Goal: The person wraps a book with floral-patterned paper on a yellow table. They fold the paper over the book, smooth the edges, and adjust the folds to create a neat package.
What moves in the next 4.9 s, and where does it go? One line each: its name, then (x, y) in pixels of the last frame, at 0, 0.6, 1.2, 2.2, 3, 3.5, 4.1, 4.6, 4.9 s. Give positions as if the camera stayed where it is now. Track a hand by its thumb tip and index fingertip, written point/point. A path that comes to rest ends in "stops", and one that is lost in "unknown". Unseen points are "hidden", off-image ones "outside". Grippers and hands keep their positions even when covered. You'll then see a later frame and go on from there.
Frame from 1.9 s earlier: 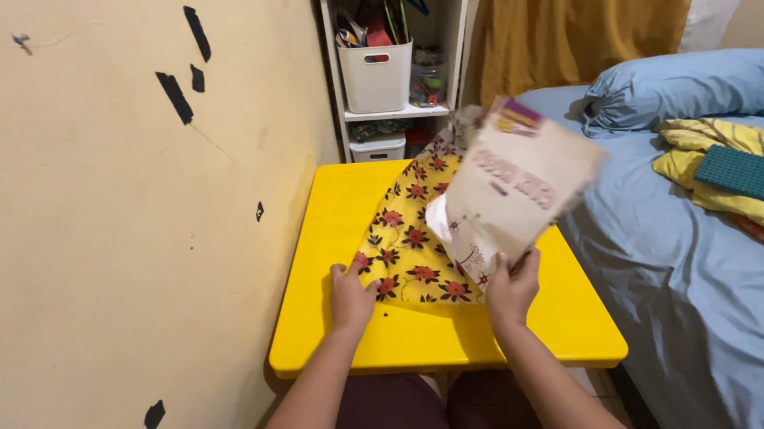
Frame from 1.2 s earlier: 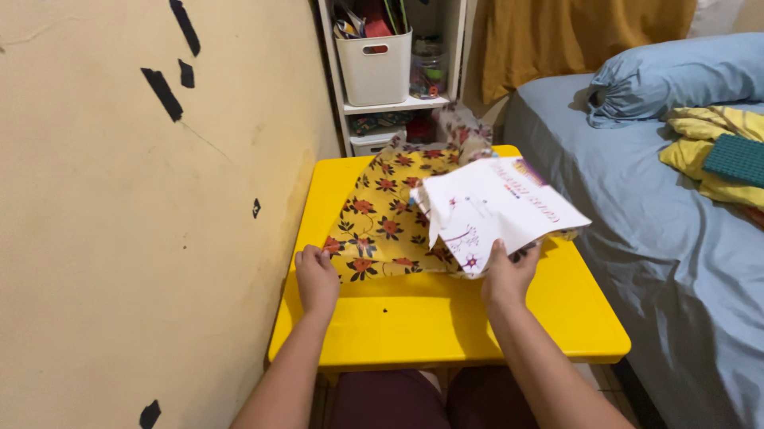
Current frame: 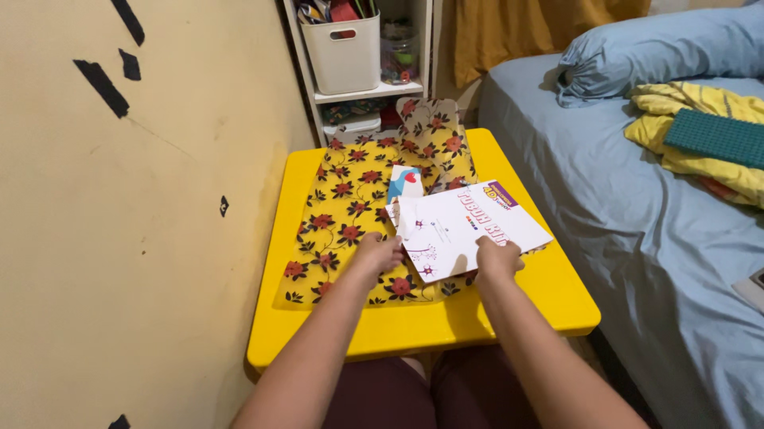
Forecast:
paperback book: (468, 229) (477, 223) (429, 183) (323, 235) (318, 234) (324, 224) (375, 203) (409, 217) (404, 221)
floral wrapping paper: (380, 212) (380, 212) (380, 212) (380, 212) (380, 212) (382, 187) (423, 183) (434, 182) (433, 182)
left hand: (398, 238)/(383, 235) (431, 233)/(426, 231) (370, 237)/(379, 233) (281, 271)/(270, 271) (284, 261)/(285, 268) (285, 239)/(283, 236) (389, 193)/(375, 180) (432, 242)/(442, 210) (457, 241)/(448, 226)
right hand: (479, 242)/(507, 245) (459, 249)/(492, 249) (436, 221)/(446, 203) (355, 236)/(365, 227) (362, 228)/(369, 218) (379, 241)/(382, 234) (375, 269)/(372, 254) (434, 233)/(430, 227) (449, 242)/(450, 236)

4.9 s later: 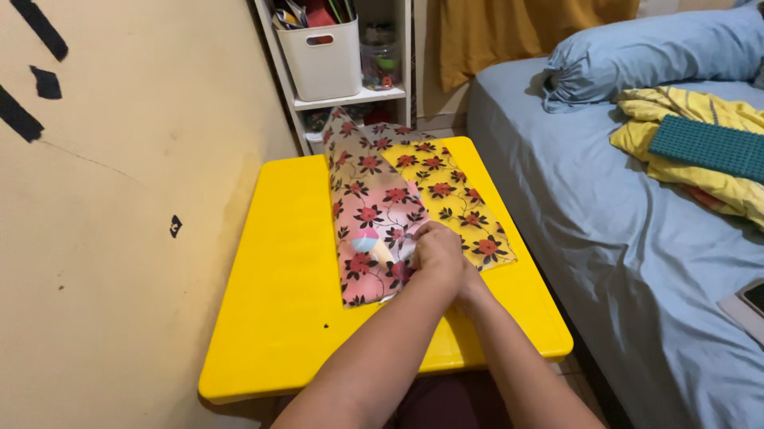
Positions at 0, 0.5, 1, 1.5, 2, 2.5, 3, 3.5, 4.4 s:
paperback book: (382, 238) (385, 236) (390, 241) (354, 246) (318, 262) (322, 263) (327, 261) stops
floral wrapping paper: (406, 200) (407, 203) (403, 208) (367, 220) (319, 236) (315, 230) (286, 232) (270, 242) (317, 227)
left hand: (438, 258)/(428, 242) (426, 257)/(418, 257) (366, 261)/(347, 261) (327, 272)/(321, 274) (291, 289)/(291, 260) (335, 292)/(326, 261) (324, 289)/(280, 249) (294, 296)/(273, 261) (348, 300)/(352, 273)
right hand: (429, 261)/(431, 253) (483, 261)/(503, 248) (466, 261)/(480, 250) (438, 269)/(449, 261) (407, 271)/(421, 264) (367, 240)/(363, 255) (313, 316)/(293, 261) (310, 337)/(301, 327) (376, 243)/(369, 258)

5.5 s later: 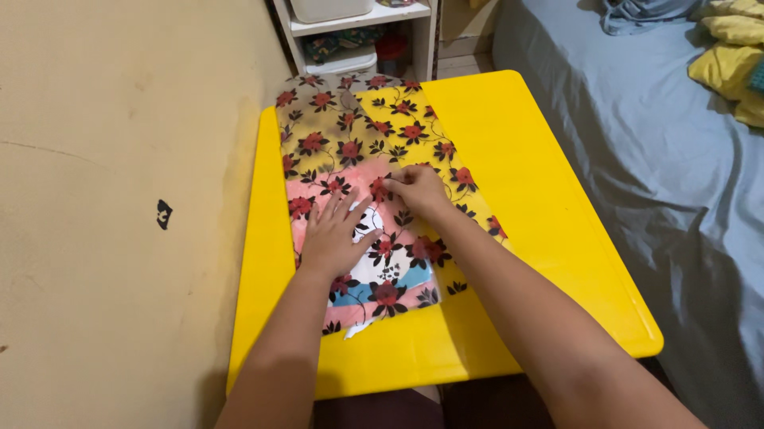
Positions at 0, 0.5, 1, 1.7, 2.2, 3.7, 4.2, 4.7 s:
floral wrapping paper: (376, 191) (377, 191) (370, 189) (370, 192) (346, 198) (349, 195) (369, 206) (369, 213)
left hand: (378, 234)/(367, 198) (380, 230)/(357, 195) (404, 253)/(384, 229) (423, 257)/(413, 227) (411, 273)/(410, 233) (358, 256)/(351, 235) (350, 268)/(337, 241) (347, 279)/(335, 246)
right hand: (389, 185)/(395, 183) (407, 184)/(416, 174) (458, 229)/(494, 227) (465, 254)/(483, 247) (411, 265)/(410, 257) (414, 263)/(427, 242) (408, 301)/(426, 291) (376, 253)/(384, 217)

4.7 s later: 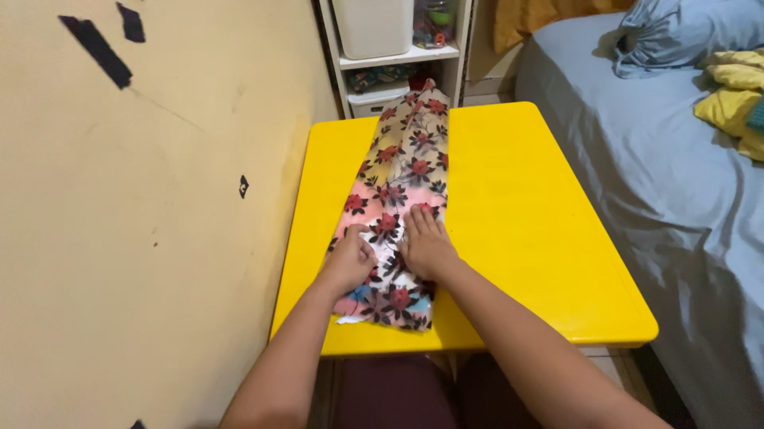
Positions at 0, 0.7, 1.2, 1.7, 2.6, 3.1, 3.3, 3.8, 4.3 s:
floral wrapping paper: (396, 205) (398, 203) (403, 187) (399, 184) (404, 178) (402, 184) (401, 184) (396, 191) (393, 206)
left hand: (374, 258)/(366, 230) (402, 182)/(404, 176) (403, 167)/(401, 148) (400, 150)/(394, 126) (404, 140)/(404, 115) (404, 151)/(400, 135) (405, 147)/(401, 132) (410, 155)/(417, 146) (387, 252)/(383, 214)
right hand: (400, 239)/(408, 211) (404, 188)/(429, 167) (413, 148)/(442, 132) (408, 143)/(435, 123) (408, 135)/(431, 116) (411, 136)/(431, 119) (415, 138)/(434, 121) (411, 180)/(432, 160) (403, 200)/(408, 179)

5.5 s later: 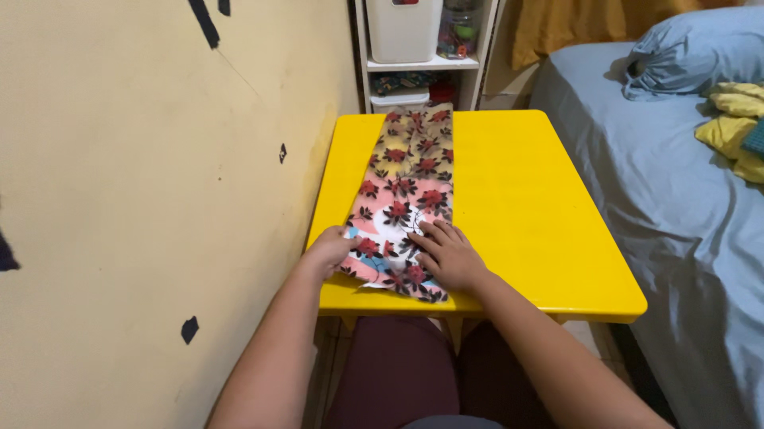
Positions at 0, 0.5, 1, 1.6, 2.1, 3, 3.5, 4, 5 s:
paperback book: (396, 232) (398, 212) (399, 236) (401, 237) (396, 234) stops
floral wrapping paper: (406, 198) (402, 178) (396, 197) (400, 199) (395, 197) (396, 196) (397, 193) (393, 194) (394, 207)
left hand: (363, 240)/(359, 236) (362, 224)/(371, 220) (382, 229)/(377, 226) (394, 246)/(387, 249) (395, 246)/(385, 249) (383, 244)/(387, 218) (386, 240)/(383, 215) (383, 236)/(387, 212) (378, 195)/(347, 180)
right hand: (420, 258)/(413, 235) (437, 266)/(421, 233) (439, 277)/(414, 269) (423, 254)/(418, 248) (417, 247)/(412, 240) (410, 240)/(417, 215) (398, 261)/(392, 242) (405, 216)/(403, 195) (421, 183)/(436, 179)

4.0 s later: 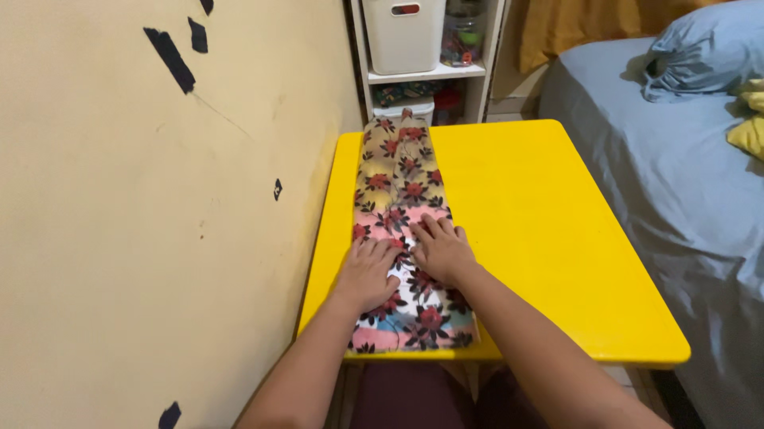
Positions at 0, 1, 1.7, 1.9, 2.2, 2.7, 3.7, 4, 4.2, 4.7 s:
left hand: (395, 276)/(398, 248) (387, 224)/(353, 207) (384, 221)/(356, 203) (388, 220)/(362, 198) (385, 219)/(364, 196) (378, 222)/(370, 201) (377, 222)/(367, 198) (378, 219)/(366, 195) (373, 211)/(366, 196) (368, 205)/(365, 195)
right hand: (417, 250)/(415, 226) (433, 210)/(450, 206) (430, 206)/(451, 200) (432, 207)/(451, 199) (433, 206)/(451, 194) (434, 208)/(450, 198) (444, 208)/(454, 206) (439, 205)/(452, 200) (439, 203)/(444, 197) (442, 202)/(434, 196)

